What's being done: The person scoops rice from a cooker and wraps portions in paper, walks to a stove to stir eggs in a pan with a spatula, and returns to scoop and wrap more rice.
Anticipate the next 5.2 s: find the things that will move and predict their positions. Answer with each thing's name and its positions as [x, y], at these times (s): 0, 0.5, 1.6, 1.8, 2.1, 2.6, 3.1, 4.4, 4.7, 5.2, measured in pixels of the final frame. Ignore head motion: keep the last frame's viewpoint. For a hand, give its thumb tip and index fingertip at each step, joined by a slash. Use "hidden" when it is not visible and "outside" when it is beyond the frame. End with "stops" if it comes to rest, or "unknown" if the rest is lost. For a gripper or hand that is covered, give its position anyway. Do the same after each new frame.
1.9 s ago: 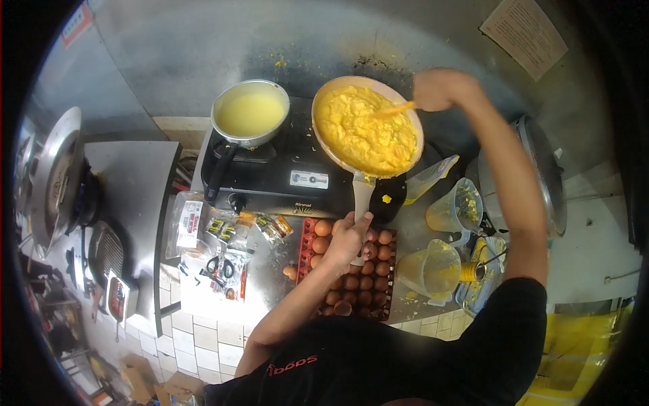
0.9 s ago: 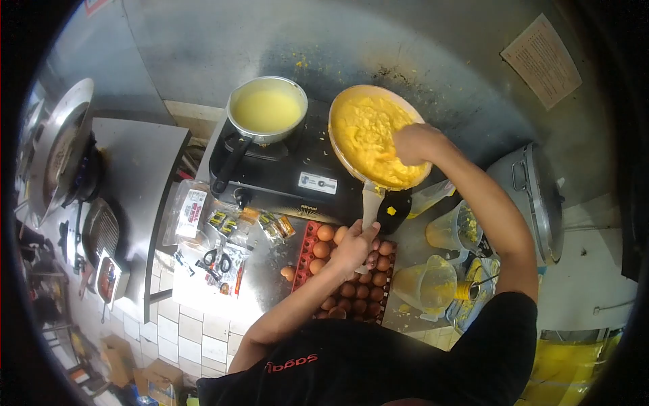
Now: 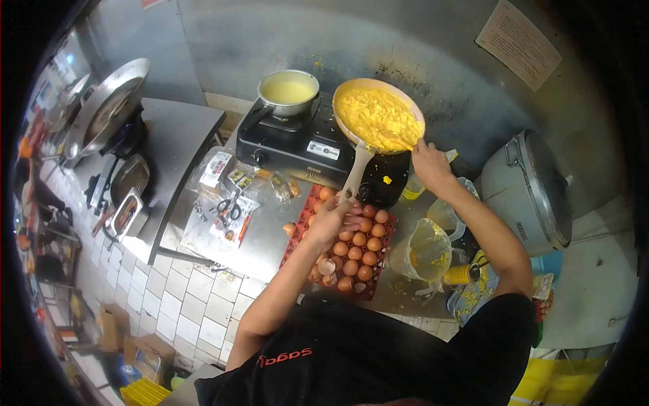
yellow spatula: [409, 144] [416, 171] [399, 167] [410, 171] [336, 253] [353, 287] [353, 287] hidden hidden hidden
left hand: [352, 199]/[352, 201] [299, 299]/[302, 295] [278, 356]/[278, 353] [281, 365]/[281, 364] [300, 390]/[303, 390] outside outside unknown
right hand: [423, 160]/[424, 156] [422, 174]/[424, 182] [367, 186]/[371, 184] [387, 185]/[389, 188] [346, 279]/[356, 268] [322, 352]/[325, 341] outside unknown

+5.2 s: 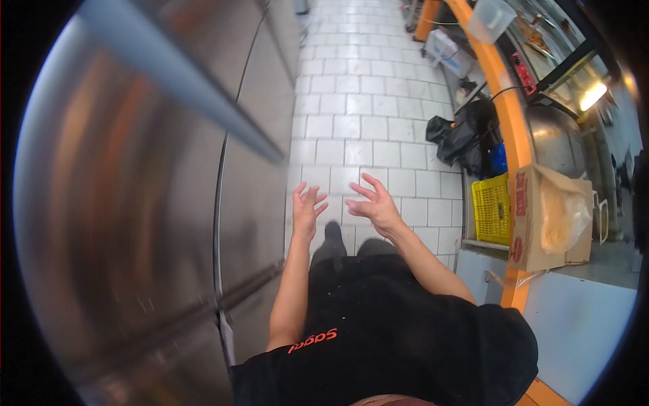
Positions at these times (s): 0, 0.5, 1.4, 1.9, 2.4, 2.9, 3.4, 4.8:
left hand: [313, 189]/[305, 184] [314, 65]/[303, 76] outside outside outside outside outside outside
right hand: [356, 204]/[364, 178] [417, 48]/[427, 58] outside outside outside outside outside outside

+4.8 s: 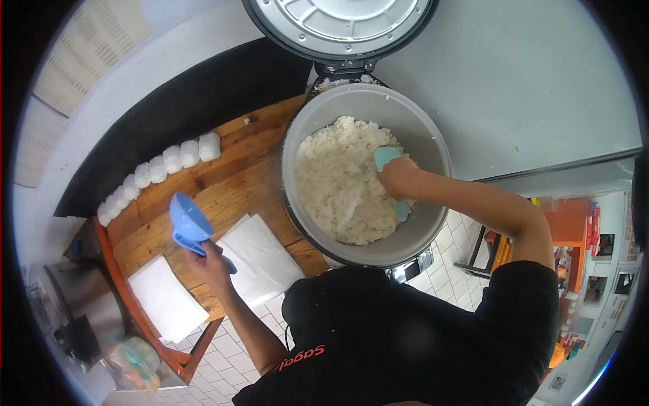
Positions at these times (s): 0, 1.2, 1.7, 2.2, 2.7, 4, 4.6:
blue rice scoop cup: [191, 223] [340, 186] [391, 204] [387, 219] [393, 134] [395, 160] [411, 171]
teal rice paddle: [388, 164] [451, 187] [452, 189] [453, 189] [445, 166] [444, 209] [469, 151]
molded rice ball: hidden hidden hidden hidden [373, 118] [382, 141] [377, 141]
left hand: [204, 238]/[203, 235] [321, 187]/[319, 180] [371, 198]/[365, 190] [369, 215]/[365, 208] [402, 177]/[379, 173] [376, 182]/[363, 187] [398, 204]/[385, 214]
right hand: [397, 192]/[397, 189] [446, 215]/[454, 206] [438, 210]/[445, 210] [441, 210]/[446, 215] [459, 206]/[463, 180] [460, 225]/[453, 206] [469, 190]/[468, 168]

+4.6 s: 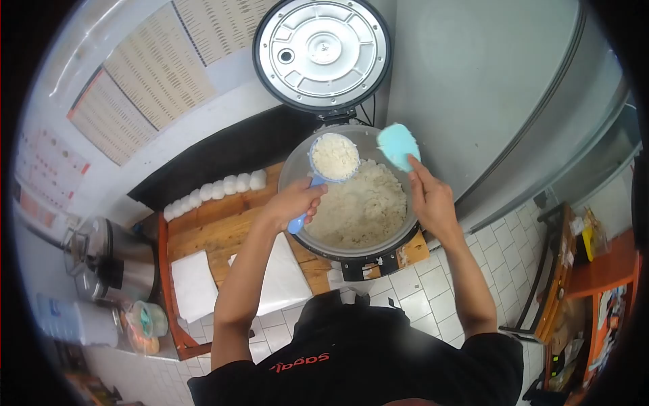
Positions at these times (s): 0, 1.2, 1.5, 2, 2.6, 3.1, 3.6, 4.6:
blue rice scoop cup: [331, 162] [258, 283] [265, 277] [252, 263] [345, 166] [331, 216] [329, 162] [270, 214]
teal rice paddle: [401, 149] [347, 243] [358, 233] [423, 207] [420, 222] [417, 222] [424, 206] [308, 187]
molded rice ball: [335, 156] hidden hidden hidden [267, 270] stops
left hand: [328, 189]/[319, 197] [257, 296]/[249, 281] [266, 290]/[257, 275] [253, 277]/[239, 267] [324, 171]/[321, 165] [320, 218]/[314, 213] [310, 162]/[302, 157] [273, 223]/[279, 221]
right hand: [410, 185]/[406, 166] [357, 264]/[366, 247] [368, 258]/[376, 241] [429, 232]/[433, 214] [397, 248]/[421, 229] [393, 252]/[422, 227] [413, 236]/[434, 212] [313, 187]/[327, 182]

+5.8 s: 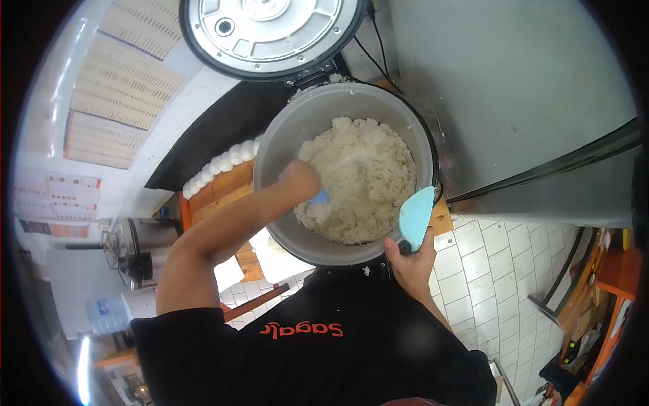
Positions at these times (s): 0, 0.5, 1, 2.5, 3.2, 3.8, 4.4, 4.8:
blue rice scoop cup: [317, 196] [317, 211] [328, 210] [291, 186] [224, 193] [203, 270] [210, 183] [385, 177]
teal rice paddle: [416, 217] [413, 221] [422, 201] [322, 144] [361, 137] [218, 227] [463, 205] [425, 227]
molded rice ball: hidden hidden [344, 226] [310, 173] [250, 160] [224, 234] [217, 261] [217, 261]
left hand: [297, 194]/[302, 186] [301, 196]/[301, 196] [305, 207]/[298, 203] [302, 204]/[299, 217] [230, 216]/[237, 224] [209, 275]/[203, 273] [194, 203]/[194, 194] [352, 175]/[351, 174]
right hand: [385, 241]/[411, 226] [392, 235]/[414, 226] [419, 228]/[436, 214] [331, 183]/[317, 153] [302, 210]/[308, 180] [182, 270]/[181, 256] [374, 248]/[409, 226] [389, 245]/[428, 228]

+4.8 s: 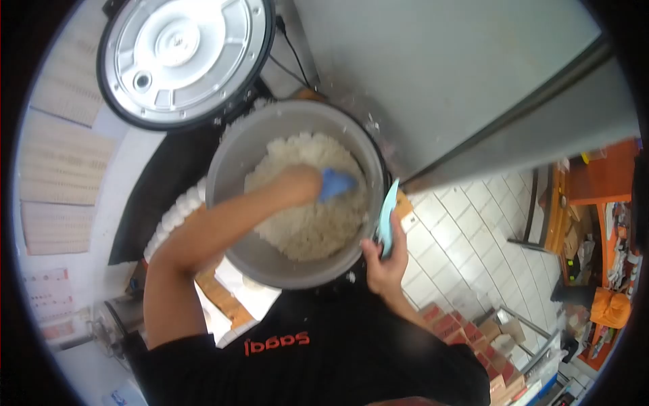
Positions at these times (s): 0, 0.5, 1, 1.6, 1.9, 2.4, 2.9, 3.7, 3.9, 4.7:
blue rice scoop cup: [335, 184] [327, 231] [248, 205] [245, 214] [226, 202] [185, 281] [212, 296] stops
teal rice paddle: [387, 216] [372, 215] [286, 183] [277, 166] [305, 126] [329, 198] stops
white wrapping paper sheet: [249, 290] [249, 290] [249, 290] [249, 290] [249, 290] [249, 290] [248, 281] [244, 284] [245, 285] [245, 274]
left hand: [303, 192]/[301, 191] [295, 239]/[289, 239] [254, 231]/[257, 244] [253, 234]/[251, 248] [234, 232]/[236, 246] [191, 296]/[196, 293] [245, 311]/[237, 307] [253, 307]/[249, 303] [256, 317]/[251, 311] [242, 302]/[239, 298]
right hand: [362, 246]/[392, 217] [368, 243]/[390, 213] [299, 245]/[290, 211] [291, 233]/[277, 203] [301, 207]/[289, 175] [243, 316]/[246, 304] [269, 286]/[271, 282] [269, 284]/[267, 280] [282, 292]/[281, 289] [266, 264]/[269, 260]

